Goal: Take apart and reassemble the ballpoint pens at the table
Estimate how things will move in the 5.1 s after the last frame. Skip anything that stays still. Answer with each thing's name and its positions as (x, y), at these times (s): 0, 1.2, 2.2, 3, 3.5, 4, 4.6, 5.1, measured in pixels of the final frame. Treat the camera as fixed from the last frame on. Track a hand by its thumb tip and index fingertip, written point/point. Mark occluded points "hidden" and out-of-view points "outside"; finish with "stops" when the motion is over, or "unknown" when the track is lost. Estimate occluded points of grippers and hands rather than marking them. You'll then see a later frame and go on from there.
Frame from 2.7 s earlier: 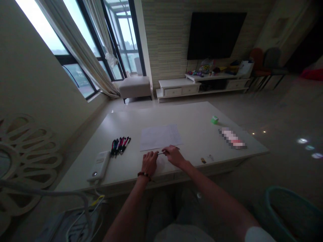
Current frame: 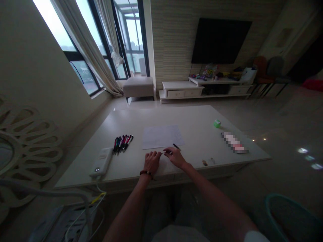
teal ballpoint pen: (164, 155) (161, 154) outside hidden hidden hidden hidden hidden
left hand: (159, 157)/(161, 156) (158, 156)/(160, 156) (162, 158)/(163, 155) (162, 157)/(163, 155) (163, 158)/(163, 157) (163, 159)/(163, 159) (161, 155)/(160, 147) (160, 154)/(160, 149)
right hand: (165, 154)/(164, 151) (176, 150)/(176, 150) (167, 151)/(169, 158) (166, 150)/(169, 158) (167, 152)/(168, 158) (165, 156)/(166, 160) (187, 143)/(187, 145) (203, 128)/(199, 138)

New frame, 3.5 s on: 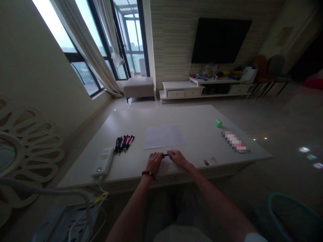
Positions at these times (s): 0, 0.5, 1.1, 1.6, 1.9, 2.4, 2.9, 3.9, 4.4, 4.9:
left hand: (164, 157)/(163, 156) (164, 159)/(164, 158) (162, 155)/(161, 147) stops
right hand: (168, 151)/(169, 158) (166, 156)/(167, 160) (188, 143)/(188, 144) (204, 127)/(200, 138) (200, 127)/(196, 136) (183, 132)/(180, 137) (177, 136)/(175, 139) (177, 142)/(177, 145) (184, 142)/(186, 133) (193, 134)/(195, 130)

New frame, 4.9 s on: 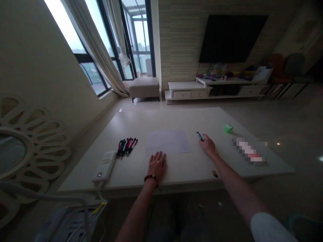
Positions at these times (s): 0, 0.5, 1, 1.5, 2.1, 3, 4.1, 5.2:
left hand: (164, 162)/(166, 154) (157, 157)/(156, 151) (131, 151)/(129, 150) (166, 158)/(165, 159) (175, 168)/(174, 166) (170, 163)/(172, 162) stops
right hand: (200, 140)/(203, 135) (208, 149)/(210, 145) (213, 157)/(213, 155) (193, 160)/(188, 161) (172, 165)/(172, 164) (177, 155)/(176, 165) (176, 158)/(177, 162) (176, 158)/(176, 159)

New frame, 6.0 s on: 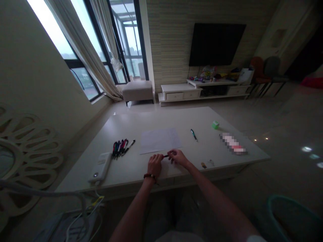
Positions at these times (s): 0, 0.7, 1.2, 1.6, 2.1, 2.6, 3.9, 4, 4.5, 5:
right hand: (167, 154)/(168, 155) (168, 155)/(169, 156) (167, 154)/(169, 157) (168, 155)/(169, 154) (169, 153)/(169, 156) (171, 152)/(170, 155) (171, 154)/(171, 154) (170, 155)/(171, 155) (175, 156)/(175, 156) (173, 160)/(173, 159)

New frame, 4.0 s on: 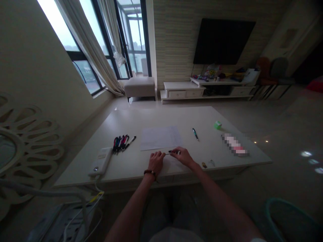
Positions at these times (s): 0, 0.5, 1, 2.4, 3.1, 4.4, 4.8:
left hand: (163, 158)/(165, 157) (159, 157)/(163, 155) (165, 160)/(168, 160) (138, 162)/(138, 158) (158, 156)/(161, 153) (163, 159)/(164, 157) (161, 158)/(162, 159)
right hand: (171, 153)/(171, 153) (175, 155)/(175, 154) (174, 158)/(173, 157) (203, 159)/(203, 158) (174, 157)/(174, 157) (164, 156)/(164, 155) (177, 155)/(176, 153)

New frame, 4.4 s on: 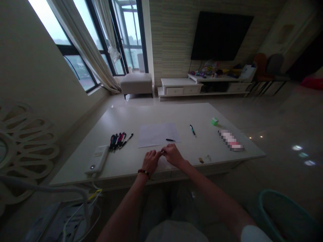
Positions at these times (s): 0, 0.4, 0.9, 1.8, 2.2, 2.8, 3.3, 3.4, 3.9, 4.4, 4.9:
right hand: (161, 153)/(161, 152) (174, 152)/(173, 150) (174, 149)/(174, 150) (166, 152)/(166, 153) (171, 141)/(172, 140) (173, 148)/(173, 147) (173, 147)/(172, 146) (173, 147)/(173, 146) (164, 152)/(164, 152) (165, 152)/(166, 156) (166, 151)/(168, 159)

